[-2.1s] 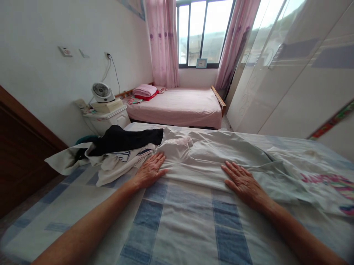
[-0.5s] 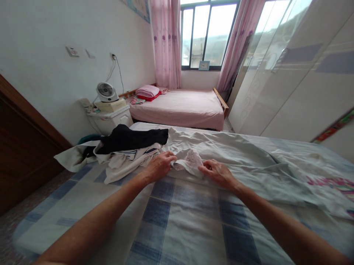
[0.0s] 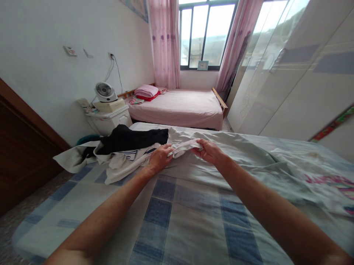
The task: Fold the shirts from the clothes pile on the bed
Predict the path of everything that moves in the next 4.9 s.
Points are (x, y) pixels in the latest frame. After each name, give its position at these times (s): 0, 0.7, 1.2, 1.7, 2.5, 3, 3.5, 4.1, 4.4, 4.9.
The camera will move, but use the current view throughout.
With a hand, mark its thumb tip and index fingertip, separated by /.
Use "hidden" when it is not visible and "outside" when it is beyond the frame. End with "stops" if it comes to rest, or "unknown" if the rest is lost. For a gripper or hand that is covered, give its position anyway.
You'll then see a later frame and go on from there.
left hand: (171, 155)/(175, 151) (168, 144)/(170, 145) (173, 147)/(172, 142) (176, 152)/(172, 143) (169, 155)/(170, 148) (181, 155)/(183, 150) (184, 158)/(183, 150) (184, 158)/(184, 147) (184, 156)/(185, 148) (185, 160)/(185, 163)

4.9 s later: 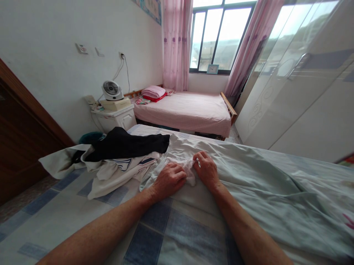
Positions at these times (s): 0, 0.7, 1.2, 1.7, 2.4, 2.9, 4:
pale green shirt with black script lettering: (230, 180) (233, 179) (244, 186) (234, 182) (230, 181) (229, 178) (232, 188)
left hand: (185, 178)/(185, 180) (177, 169)/(180, 165) (181, 169)/(179, 159) (177, 138)/(180, 135) (176, 135)/(175, 135) (176, 133)/(177, 131) (159, 160)/(163, 161)
right hand: (197, 162)/(194, 161) (202, 159)/(196, 152) (209, 160)/(208, 151) (259, 150)/(254, 148) (253, 150)/(252, 150) (254, 150)/(253, 149) (290, 197)/(285, 189)

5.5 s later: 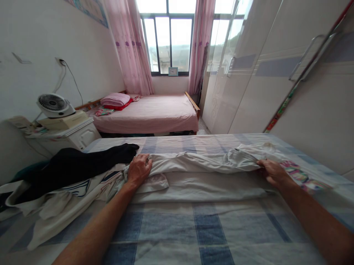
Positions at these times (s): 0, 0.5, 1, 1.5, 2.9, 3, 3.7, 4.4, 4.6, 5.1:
left hand: (150, 160)/(150, 155) (147, 152)/(148, 151) (145, 159)/(147, 156) (146, 166)/(147, 159) (150, 167)/(151, 158) (150, 167)/(151, 158) (141, 167)/(146, 167) (146, 157)/(146, 159) (144, 154)/(144, 158) (148, 154)/(147, 156)

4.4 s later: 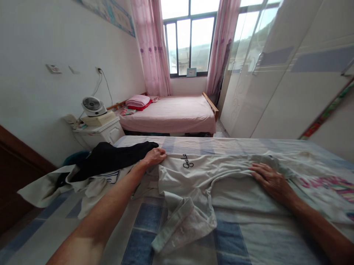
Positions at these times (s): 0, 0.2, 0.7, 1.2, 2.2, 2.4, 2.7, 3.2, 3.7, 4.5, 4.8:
pale green shirt with black script lettering: (216, 179) (215, 178) (215, 176) (214, 178) (223, 176) (224, 176) (224, 175) (215, 177) (215, 177) (215, 177) (214, 181)
left hand: (165, 156)/(165, 157) (163, 153)/(163, 156) (167, 152)/(166, 154) (217, 192)/(216, 186) (219, 181)/(226, 181) (219, 181)/(225, 181) (219, 181)/(225, 181) (197, 166)/(198, 161) (185, 160)/(185, 156) (166, 188)/(171, 179) (168, 221)/(172, 199)
right hand: (253, 174)/(248, 170) (257, 175)/(254, 174) (275, 162)/(275, 164) (288, 181)/(280, 177) (294, 175)/(290, 174) (294, 183)/(288, 176) (292, 178)/(284, 176) (260, 169)/(255, 158) (257, 169)/(255, 160) (225, 205)/(220, 193) (201, 232)/(200, 219)

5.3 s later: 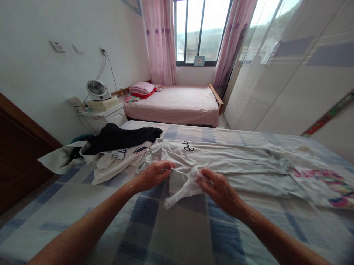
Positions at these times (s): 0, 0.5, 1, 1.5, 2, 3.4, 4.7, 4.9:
pale green shirt with black script lettering: (213, 166) (215, 164) (216, 162) (215, 163) (217, 163) (215, 163) (256, 166) (247, 166)
left hand: (172, 169)/(174, 172) (177, 153)/(177, 146) (170, 154)/(175, 148) (199, 183)/(202, 168) (151, 161)/(151, 158) (152, 161)/(153, 156) (236, 150)/(238, 145) (220, 145)/(217, 144)
right hand: (199, 179)/(199, 183) (213, 151)/(214, 150) (209, 162)/(210, 158) (208, 156)/(206, 147) (210, 161)/(208, 154) (210, 160)/(207, 154) (306, 167)/(303, 161) (280, 170)/(278, 158)

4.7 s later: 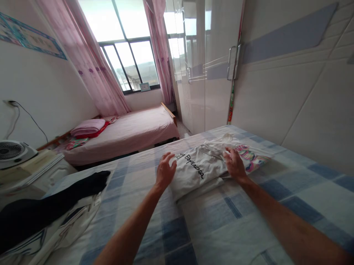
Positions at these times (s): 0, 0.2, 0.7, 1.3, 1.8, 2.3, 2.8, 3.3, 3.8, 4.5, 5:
pale green shirt with black script lettering: (198, 168) (194, 171) (196, 168) (161, 151) (158, 184) (163, 179) (165, 179) stops
left hand: (177, 162)/(177, 157) (166, 162)/(165, 162) (167, 159)/(165, 155) (128, 121)/(124, 119) (132, 201)/(129, 206) (140, 179)/(143, 178) (143, 175)/(145, 174) (146, 174)/(146, 176) (145, 175)/(148, 173) (154, 177)/(156, 176) (155, 177)/(156, 177)
right hand: (225, 152)/(223, 148) (209, 165)/(205, 155) (184, 192)/(178, 185) (175, 122)/(174, 119) (199, 179)/(188, 180) (182, 166)/(181, 168) (178, 164)/(181, 162) stops

